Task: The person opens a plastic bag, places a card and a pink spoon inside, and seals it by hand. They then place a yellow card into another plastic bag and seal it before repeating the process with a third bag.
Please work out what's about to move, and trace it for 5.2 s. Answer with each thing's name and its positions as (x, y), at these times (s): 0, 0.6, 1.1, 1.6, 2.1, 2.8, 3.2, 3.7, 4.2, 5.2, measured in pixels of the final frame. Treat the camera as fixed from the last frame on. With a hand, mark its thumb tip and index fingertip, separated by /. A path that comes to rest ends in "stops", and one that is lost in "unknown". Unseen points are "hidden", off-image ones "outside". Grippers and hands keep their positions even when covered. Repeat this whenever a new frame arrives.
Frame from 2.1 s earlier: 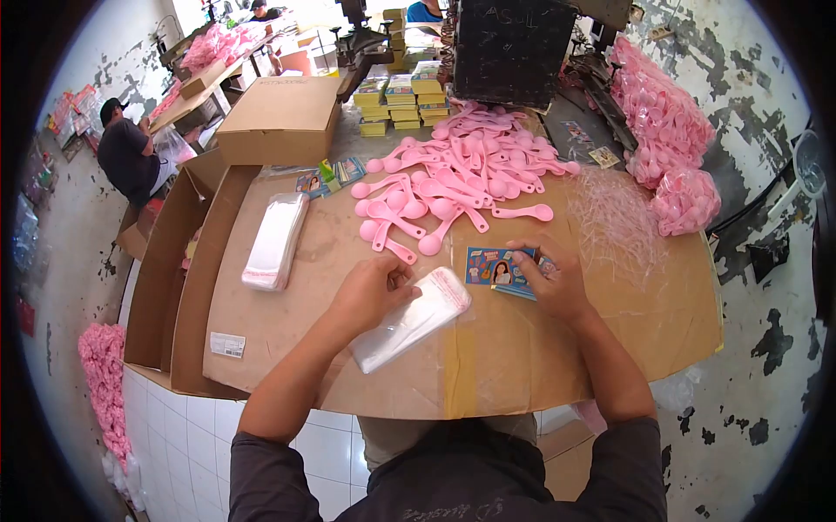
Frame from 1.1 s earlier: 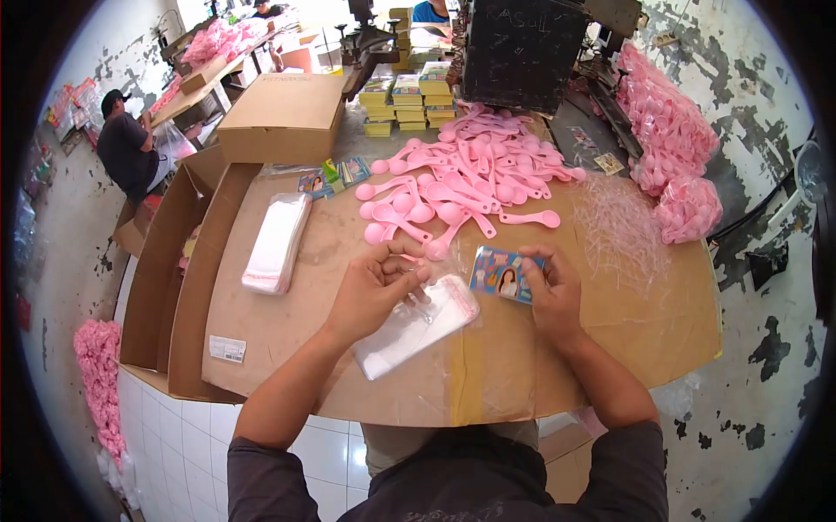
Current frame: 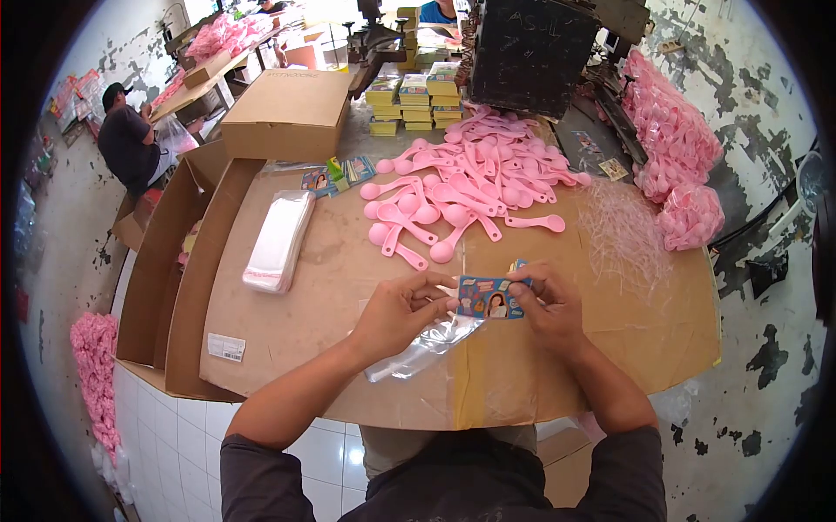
blue picture card with yellow back: (491, 298) (478, 322) (460, 303) (470, 303) (477, 302) (466, 306) (471, 303) (464, 313) (445, 325) (448, 329)
clear plastic bag: (434, 334) (438, 339) (439, 337) (442, 340) (449, 337) (446, 337) (451, 330) (452, 329) (437, 335) (440, 338)
pink plastic spoon: (538, 223) (538, 223) (538, 223) (538, 223) (538, 223) (538, 223) (538, 223) (538, 223) (529, 223) (465, 283)
left hand: (453, 306)/(456, 287) (460, 325)/(467, 295) (453, 306)/(455, 276) (459, 319)/(461, 283) (461, 314)/(463, 290) (457, 308)/(462, 285) (456, 308)/(464, 291) (459, 310)/(467, 290) (450, 299)/(457, 282) (452, 292)/(460, 281)
right hand: (512, 289)/(509, 277) (497, 307)/(487, 296) (484, 315)/(486, 280) (490, 306)/(494, 281) (503, 295)/(502, 280) (490, 302)/(494, 285) (491, 293)/(491, 274) (490, 295)/(488, 283) (531, 233)/(525, 221) (480, 264)/(480, 229)

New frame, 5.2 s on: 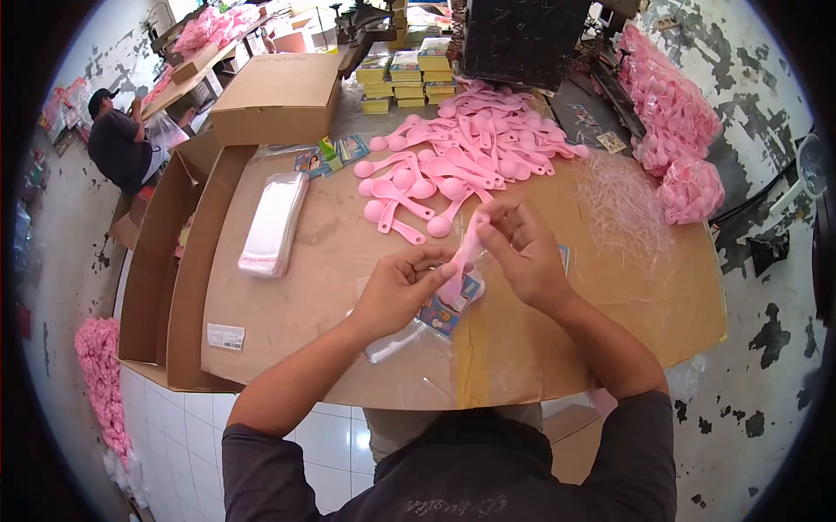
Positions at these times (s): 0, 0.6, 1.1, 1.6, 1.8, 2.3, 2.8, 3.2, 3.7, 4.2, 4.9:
blue picture card with yellow back: (448, 304) (467, 291) (445, 315) (439, 323) (439, 311) (449, 297) (441, 297) (457, 288) stops
clear plastic bag: (440, 315) (461, 288) (442, 314) (437, 323) (438, 309) (449, 291) (441, 292) (457, 284) (463, 283) (460, 284) (462, 290)
left hand: (451, 266)/(459, 254) (437, 273)/(450, 242) (449, 274)/(454, 243) (453, 289)/(441, 236) (447, 274)/(444, 234) (440, 256)/(450, 248) (435, 252)/(443, 250) (437, 253)/(443, 245) (437, 255)/(438, 245) (431, 257)/(440, 244) (429, 261)/(443, 250)
right hand: (479, 236)/(477, 200) (484, 254)/(481, 237) (472, 228)/(465, 215) (450, 241)/(445, 229) (510, 211)/(524, 204) (639, 207)/(634, 185) (467, 266)/(459, 256) (478, 254)/(469, 250) (482, 252)/(474, 245) (486, 252)/(474, 246) (487, 254)/(476, 252)

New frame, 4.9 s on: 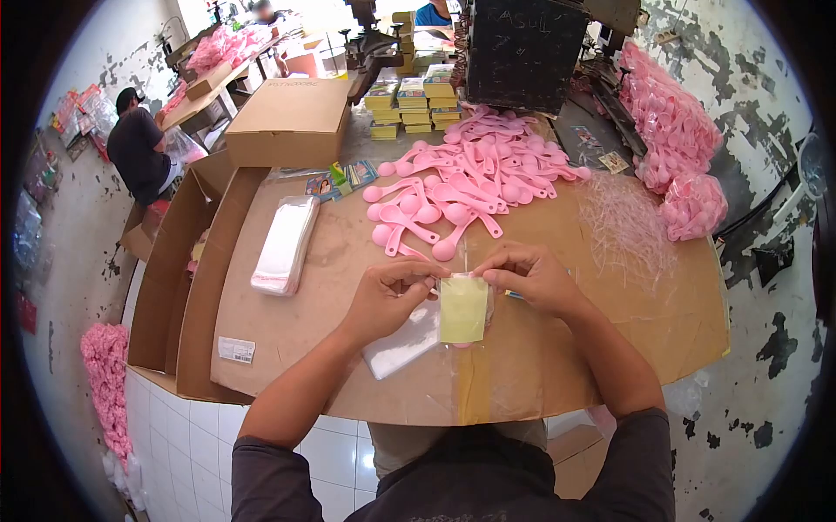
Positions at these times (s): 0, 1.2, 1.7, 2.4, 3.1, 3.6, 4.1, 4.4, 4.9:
blue picture card with yellow back: (462, 311) (460, 311) (460, 297) (186, 272) hidden hidden hidden hidden hidden
clear plastic bag: (462, 311) (460, 311) (460, 297) (186, 272) hidden hidden hidden hidden hidden
blue picture card with yellow back: hidden hidden hidden (542, 281) (543, 275) (537, 276) (538, 277) (539, 275) (519, 275)
clear plastic bag: hidden hidden hidden (422, 326) (422, 326) (425, 317) (428, 308) (425, 312) (417, 321)
left hand: (432, 283)/(445, 273) (440, 282)/(443, 267) (448, 293)/(449, 279) (230, 277)/(240, 261) (443, 307)/(436, 280) (440, 293)/(436, 274) (430, 285)/(433, 270) (430, 284)/(432, 273) (433, 278)/(430, 275)
right hand: (487, 277)/(477, 275) (485, 280)/(477, 273) (480, 291)/(470, 245) (548, 274)/(548, 249) (543, 266)/(544, 254) (541, 267)/(543, 255) (542, 269)/(544, 256) (544, 266)/(548, 252) (523, 271)/(523, 255)

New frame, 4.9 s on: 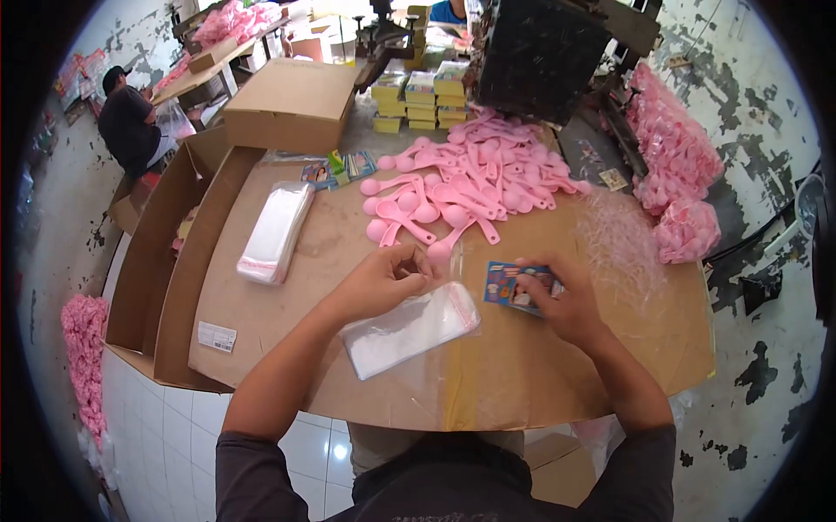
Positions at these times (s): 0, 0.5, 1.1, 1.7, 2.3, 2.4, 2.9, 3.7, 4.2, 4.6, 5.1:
blue picture card with yellow back: (517, 286) (490, 250) (493, 249) (508, 243) (490, 268) (497, 255) (488, 270) (493, 284) (473, 287) (435, 308) (432, 292)
clear plastic bag: (409, 324) (407, 321) (408, 322) (409, 293) (419, 317) (419, 319) (418, 320) (422, 319) (424, 323) (426, 317) (423, 304)
left hand: (428, 281)/(425, 277) (438, 276)/(439, 274) (442, 274)/(443, 273) (426, 254)/(422, 248) (448, 283)/(452, 271) (448, 290)/(453, 272) (447, 290)/(451, 251) (447, 290)/(451, 245) (453, 300)/(455, 251) (443, 279)/(437, 240) (439, 270)/(444, 256)
right hand: (521, 282)/(523, 266) (494, 241)/(491, 226) (500, 241)/(498, 228) (518, 232)/(522, 219) (499, 255)/(493, 237) (503, 251)/(498, 232) (500, 262)/(491, 244) (503, 277)/(487, 263) (476, 275)/(469, 250) (461, 292)/(451, 268) (497, 210)/(496, 196)

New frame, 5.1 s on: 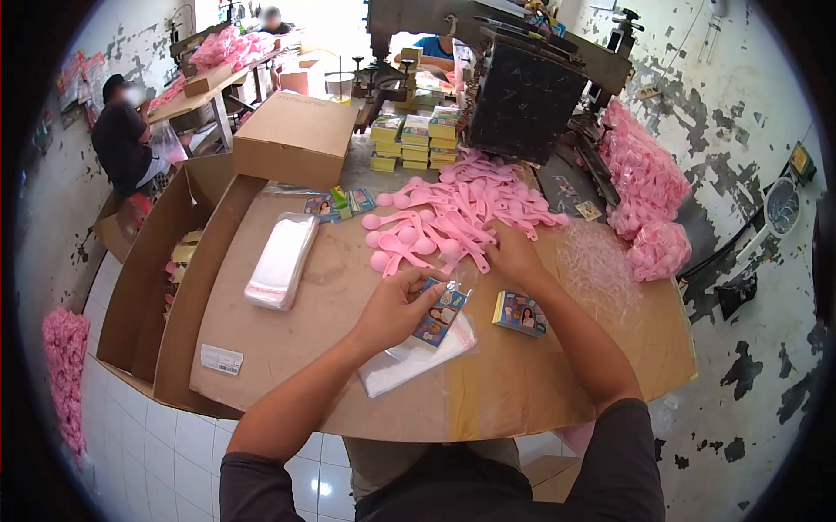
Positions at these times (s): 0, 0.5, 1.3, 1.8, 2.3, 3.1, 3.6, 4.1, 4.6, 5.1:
blue picture card with yellow back: (439, 312) (437, 309) (442, 330) (444, 329) (466, 330) (442, 339) (438, 336) (437, 338) (440, 315) (447, 318)
clear plastic bag: (431, 322) (428, 320) (432, 340) (435, 336) (464, 327) (441, 338) (436, 336) (435, 338) (437, 318) (448, 314)
pink plastic spoon: hidden (490, 264) (487, 274) (437, 321) (479, 326) hidden hidden hidden hidden hidden
left hand: (444, 292)/(446, 281) (447, 289)/(447, 273) (454, 302)/(459, 290) (450, 300)/(457, 292) (458, 304)/(466, 278) (452, 293)/(462, 274) (443, 299)/(440, 256) (451, 302)/(450, 264) (443, 280)/(450, 276) (440, 279)/(449, 276)
right hand: (487, 242)/(486, 230) (521, 252)/(511, 246) (508, 247)/(496, 222) (479, 293)/(450, 262) (492, 296)/(483, 294) (479, 261)/(479, 245) (454, 282)/(456, 261) (476, 258)/(486, 253) (641, 274)/(634, 250) (468, 296)/(461, 283)

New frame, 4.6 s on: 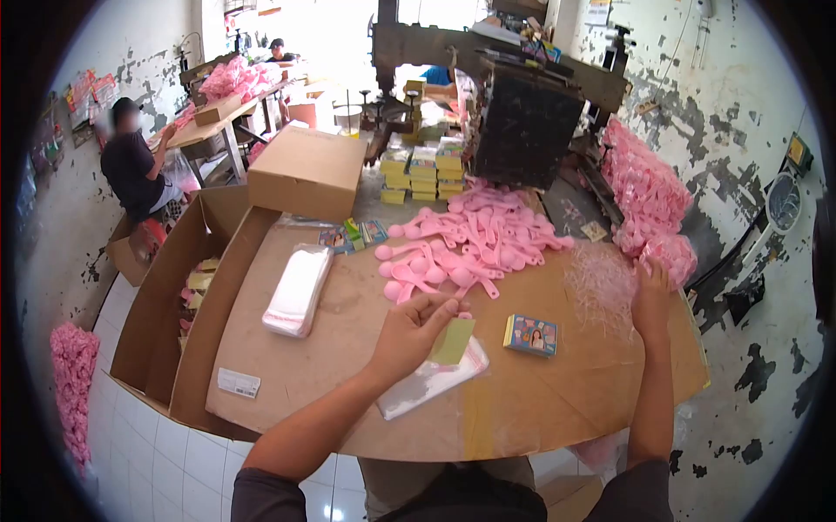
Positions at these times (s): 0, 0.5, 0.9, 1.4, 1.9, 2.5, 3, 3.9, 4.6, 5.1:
blue picture card with yellow back: (452, 339) (459, 342) (472, 342) (471, 338) (469, 339) (467, 335) (451, 302) hidden hidden hidden
clear plastic bag: (449, 342) (459, 338) (472, 339) (471, 335) (469, 339) (468, 337) (454, 318) hidden hidden hidden
pink plastic spoon: hidden hidden hidden hidden hidden (471, 362) (459, 350) hidden hidden hidden
blue picture card with yellow back: (533, 334) (533, 334) (533, 334) (533, 334) (533, 334) (533, 334) (533, 334) (538, 329) (511, 325) (490, 301)
clear plastic bag: (431, 381) (431, 381) (431, 381) (431, 381) (431, 381) (431, 381) (431, 381) (436, 373) (432, 352) (434, 350)
left hand: (454, 307)/(461, 303) (451, 305)/(460, 303) (456, 314)/(459, 306) (442, 316)/(454, 306) (440, 318)/(453, 310) (447, 316)/(450, 306) (433, 308)/(432, 301) (446, 353)/(439, 338) (451, 324)/(450, 308) (454, 323)/(450, 297)
right hand: (646, 289)/(638, 267) (479, 321)/(471, 308) (487, 313)/(480, 305) (493, 315)/(485, 311) (491, 316)/(484, 312) (487, 323)/(479, 301) (498, 307)/(489, 282) (543, 329)/(542, 318) (519, 326)/(517, 312) (500, 302)/(494, 289)

